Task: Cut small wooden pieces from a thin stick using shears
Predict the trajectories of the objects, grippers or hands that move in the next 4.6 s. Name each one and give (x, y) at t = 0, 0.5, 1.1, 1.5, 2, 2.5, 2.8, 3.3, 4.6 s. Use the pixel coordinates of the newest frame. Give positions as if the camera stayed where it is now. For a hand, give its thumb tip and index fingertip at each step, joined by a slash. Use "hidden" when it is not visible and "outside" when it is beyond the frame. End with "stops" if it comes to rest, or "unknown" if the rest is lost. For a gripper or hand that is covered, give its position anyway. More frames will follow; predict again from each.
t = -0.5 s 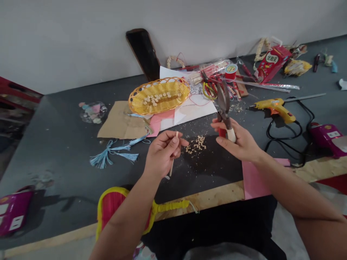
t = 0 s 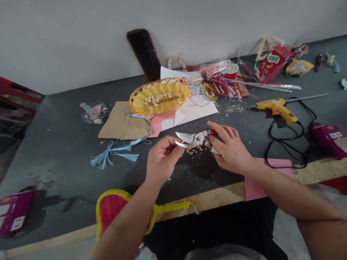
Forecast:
pruning shears with red and white handles: (201, 139) (200, 140) (200, 144) (200, 143) (200, 147) (202, 143) (201, 142) (200, 145) (202, 145)
thin wooden stick: (176, 151) (176, 150) (176, 154) (176, 154) (178, 157) (176, 158) (177, 154) (178, 161) (177, 165)
left hand: (185, 145)/(183, 145) (189, 145)/(187, 149) (189, 147)/(190, 151) (187, 148)/(189, 152) (191, 156)/(188, 159) (191, 147)/(187, 148) (189, 146)/(186, 150) (190, 153)/(186, 154) (191, 151)/(188, 154)
right hand: (216, 149)/(206, 140) (212, 150)/(204, 141) (209, 151)/(202, 131) (214, 151)/(202, 130) (216, 155)/(199, 134) (216, 150)/(203, 131) (216, 150)/(203, 129) (217, 153)/(201, 133) (218, 153)/(202, 135)

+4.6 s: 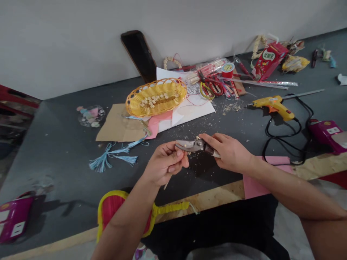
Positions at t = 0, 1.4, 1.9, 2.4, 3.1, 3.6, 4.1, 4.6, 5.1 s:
pruning shears with red and white handles: (199, 145) (200, 138) (200, 145) (200, 139) (200, 138) (199, 138) (199, 138) (198, 141) (199, 143)
thin wooden stick: (173, 166) (174, 153) (176, 166) (174, 155) (175, 153) (174, 153) (175, 153) stops
left hand: (187, 152)/(184, 155) (185, 144)/(181, 147) (186, 154)/(182, 157) (186, 144)/(181, 147) (183, 144)/(181, 149) (186, 146)/(183, 152) (187, 146)/(185, 152) (186, 149)/(186, 153) (189, 150)/(186, 154)
right hand: (216, 153)/(199, 135) (215, 146)/(202, 129) (218, 151)/(198, 132) (213, 146)/(203, 132) (216, 148)/(206, 141) (210, 148)/(204, 139) (205, 148)/(205, 141) (209, 149)/(199, 130) (213, 148)/(199, 131)

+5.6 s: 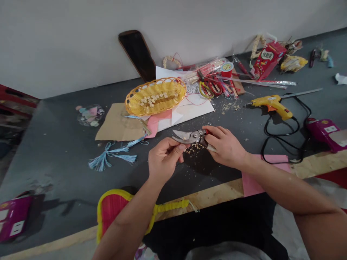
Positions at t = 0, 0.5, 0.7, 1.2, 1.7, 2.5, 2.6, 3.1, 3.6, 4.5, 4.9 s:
left hand: (185, 144)/(185, 147) (187, 148)/(182, 151) (188, 150)/(184, 152) (190, 150)/(185, 153) (185, 144)/(186, 150) (186, 146)/(186, 151) (186, 145)/(185, 149) (187, 146)/(185, 150) (188, 150)/(185, 152) (186, 144)/(183, 148) (186, 144)/(182, 149)
right hand: (209, 145)/(204, 141) (212, 147)/(204, 143) (209, 148)/(204, 144) (209, 149)/(205, 145) (211, 146)/(204, 141) (212, 149)/(198, 131) (211, 148)/(199, 131) (211, 148)/(199, 128) (213, 149)/(198, 130) (209, 145)/(200, 130) (210, 147)/(204, 143)

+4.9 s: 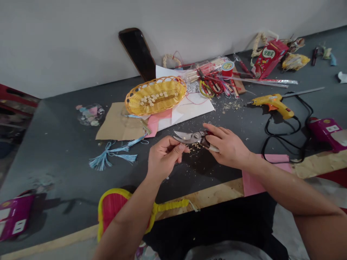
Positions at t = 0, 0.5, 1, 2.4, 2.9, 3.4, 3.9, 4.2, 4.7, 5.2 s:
left hand: (186, 144)/(182, 149) (187, 145)/(185, 151) (186, 145)/(186, 151) (185, 144)/(185, 149) (186, 147)/(187, 152) (188, 150)/(188, 155) (188, 146)/(185, 148) (187, 146)/(187, 149) (189, 150)/(186, 152) (188, 147)/(184, 150)
right hand: (210, 146)/(204, 143) (208, 147)/(203, 140) (205, 147)/(202, 139) (203, 148)/(201, 140) (204, 148)/(198, 127) (213, 150)/(198, 131) (209, 146)/(199, 126) (212, 148)/(199, 129) (207, 149)/(196, 129) (208, 149)/(198, 135)

